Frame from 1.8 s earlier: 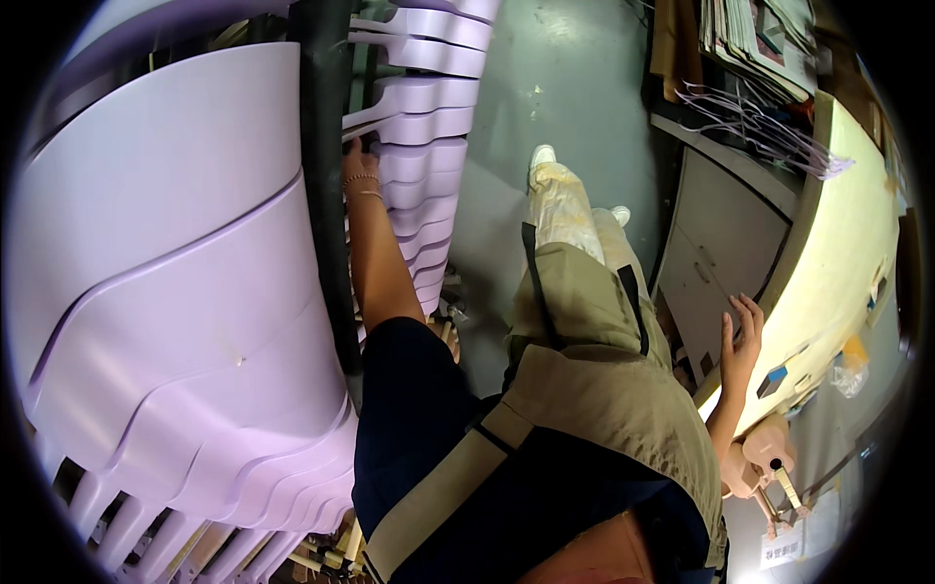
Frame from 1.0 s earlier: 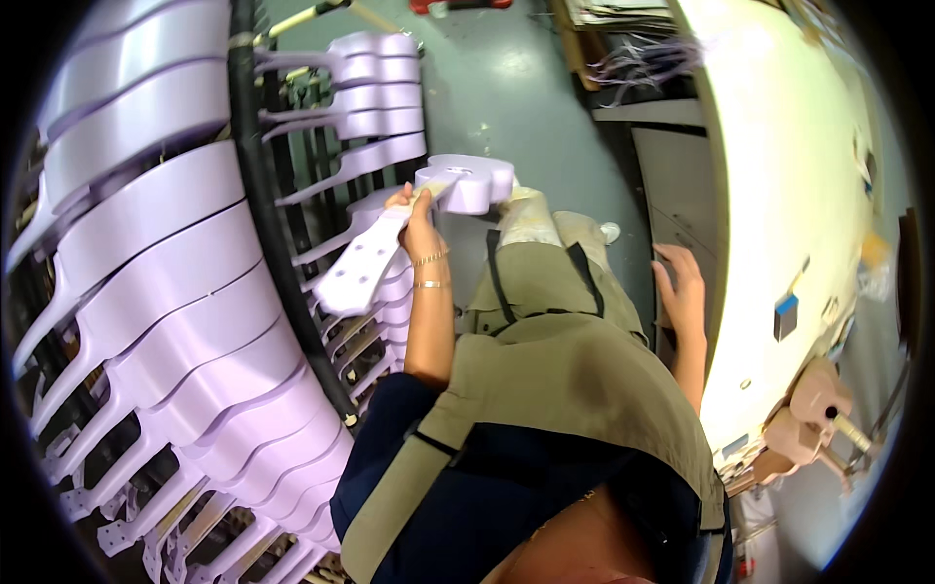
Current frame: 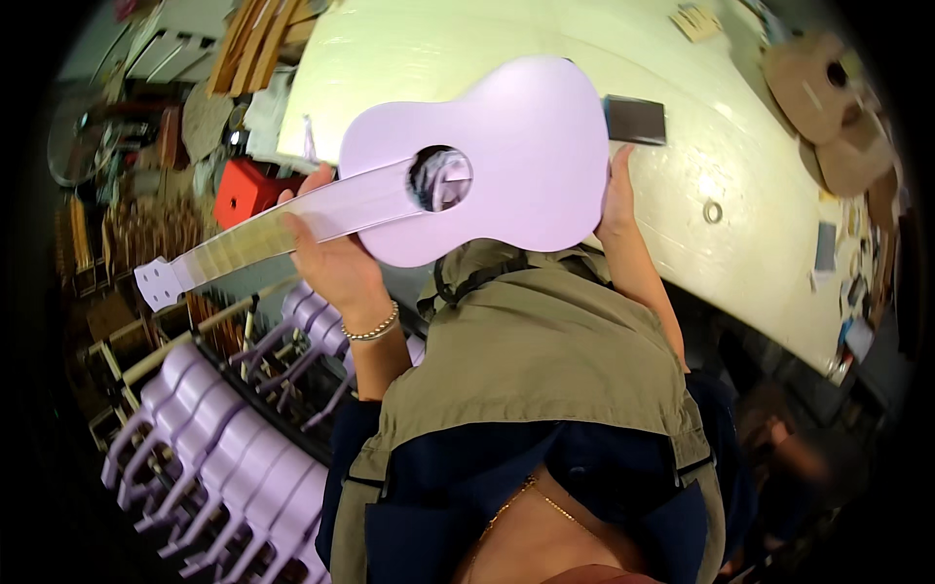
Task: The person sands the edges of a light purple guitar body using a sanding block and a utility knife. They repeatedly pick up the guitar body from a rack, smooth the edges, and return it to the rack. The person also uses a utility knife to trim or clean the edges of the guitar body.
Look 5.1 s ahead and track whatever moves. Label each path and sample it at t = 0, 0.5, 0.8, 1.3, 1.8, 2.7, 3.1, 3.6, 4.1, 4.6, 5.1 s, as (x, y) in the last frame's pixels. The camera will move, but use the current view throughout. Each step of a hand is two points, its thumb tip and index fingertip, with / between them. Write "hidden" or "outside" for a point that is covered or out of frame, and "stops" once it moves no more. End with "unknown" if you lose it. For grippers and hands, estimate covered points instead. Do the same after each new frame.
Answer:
light purple guitar body: (441, 175) (434, 141) (445, 132) (456, 130) (447, 138) (443, 113) (442, 110) (449, 166) (478, 101) (485, 126) (416, 147)
left hand: (281, 218)/(292, 186) (269, 144)/(286, 123) (279, 128)/(291, 102) (293, 121)/(302, 94) (274, 135)/(293, 108) (250, 129)/(284, 95) (255, 124)/(290, 93) (311, 101)/(312, 77) (275, 146)/(278, 59) (292, 191)/(284, 76) (264, 169)/(267, 136)
right hand: (629, 143)/(575, 136) (649, 163)/(583, 137) (657, 169)/(590, 142) (665, 173)/(601, 146) (647, 162)/(602, 140) (564, 182)/(636, 151) (598, 167)/(648, 143) (616, 169)/(592, 168) (588, 192)/(607, 159) (562, 198)/(591, 162) (569, 201)/(613, 155)

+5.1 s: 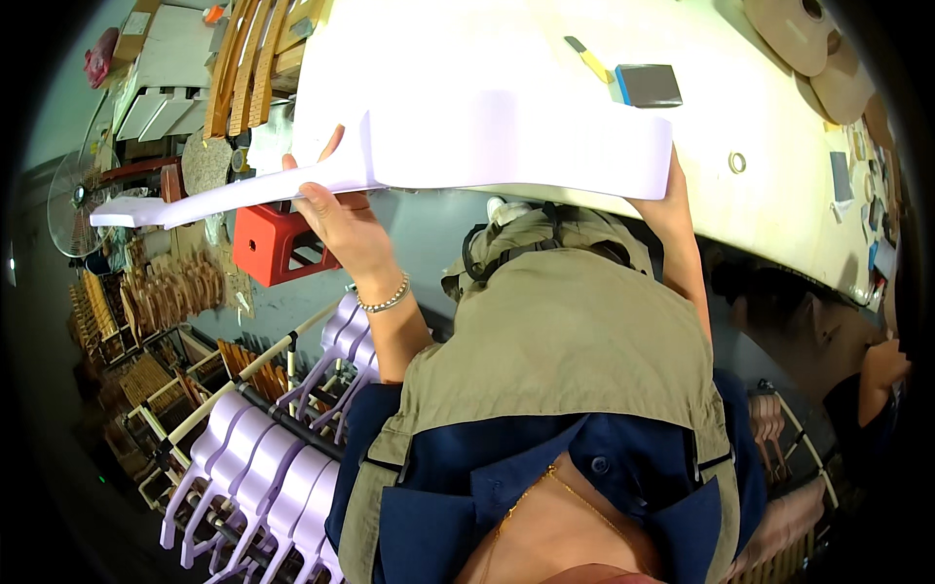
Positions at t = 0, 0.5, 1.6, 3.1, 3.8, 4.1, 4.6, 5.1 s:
light purple guitar body: (453, 143) (428, 188) (438, 187) (461, 137) (468, 133) (482, 128) (482, 120) (472, 128)
left hand: (296, 191)/(287, 160) (343, 203)/(341, 191) (291, 203)/(286, 189) (320, 122)/(332, 98) (317, 159)/(341, 137) (322, 153)/(345, 131) (309, 157)/(335, 136) (294, 167)/(316, 144)
right hand: (609, 174)/(639, 121) (549, 220)/(578, 105) (549, 196)/(581, 103) (652, 142)/(614, 116) (668, 135)/(611, 107) (687, 140)/(624, 105) (707, 143)/(637, 95) (618, 185)/(644, 99)

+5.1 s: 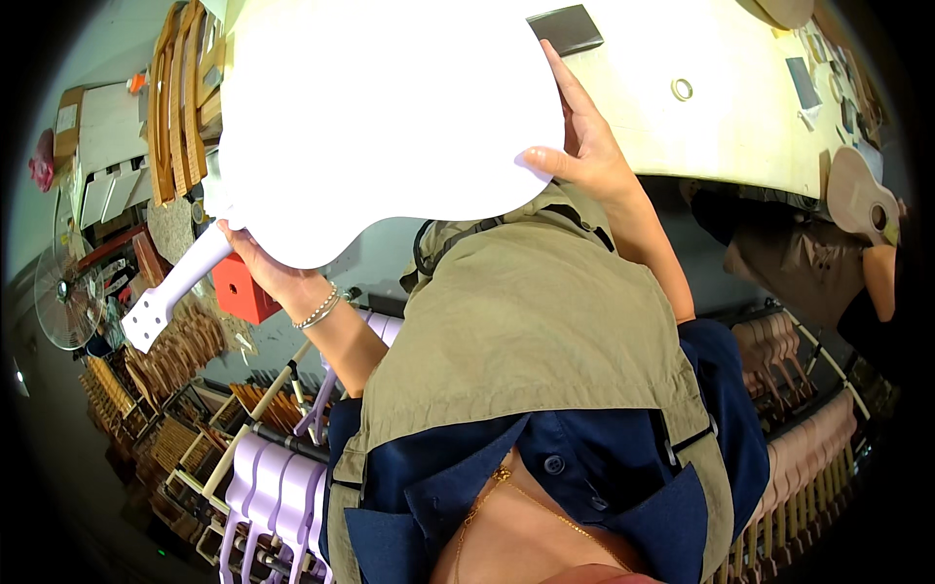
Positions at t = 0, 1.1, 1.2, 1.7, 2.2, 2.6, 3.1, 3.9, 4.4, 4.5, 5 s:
light purple guitar body: (365, 139) (401, 133) (387, 152) (398, 132) (388, 140) (422, 124) (446, 101) (417, 119) (420, 120) (419, 115) (242, 248)
left hand: (224, 225)/(240, 195) (254, 198)/(261, 155) (249, 210)/(259, 157) (242, 158)/(231, 137) (244, 191)/(251, 155) (273, 157)/(247, 119) (233, 188)/(249, 121) (195, 223)/(197, 136) (172, 232)/(179, 142) (175, 228)/(184, 135) (167, 189)/(141, 175)
right hand: (529, 153)/(542, 49) (567, 99)/(551, 73) (557, 124)/(554, 91) (570, 81)/(544, 91) (549, 141)/(555, 83) (567, 97)/(554, 68) (593, 72)/(550, 62) (526, 104)/(492, 119) (531, 107)/(499, 130) (530, 106)/(499, 129) (540, 89)/(488, 125)

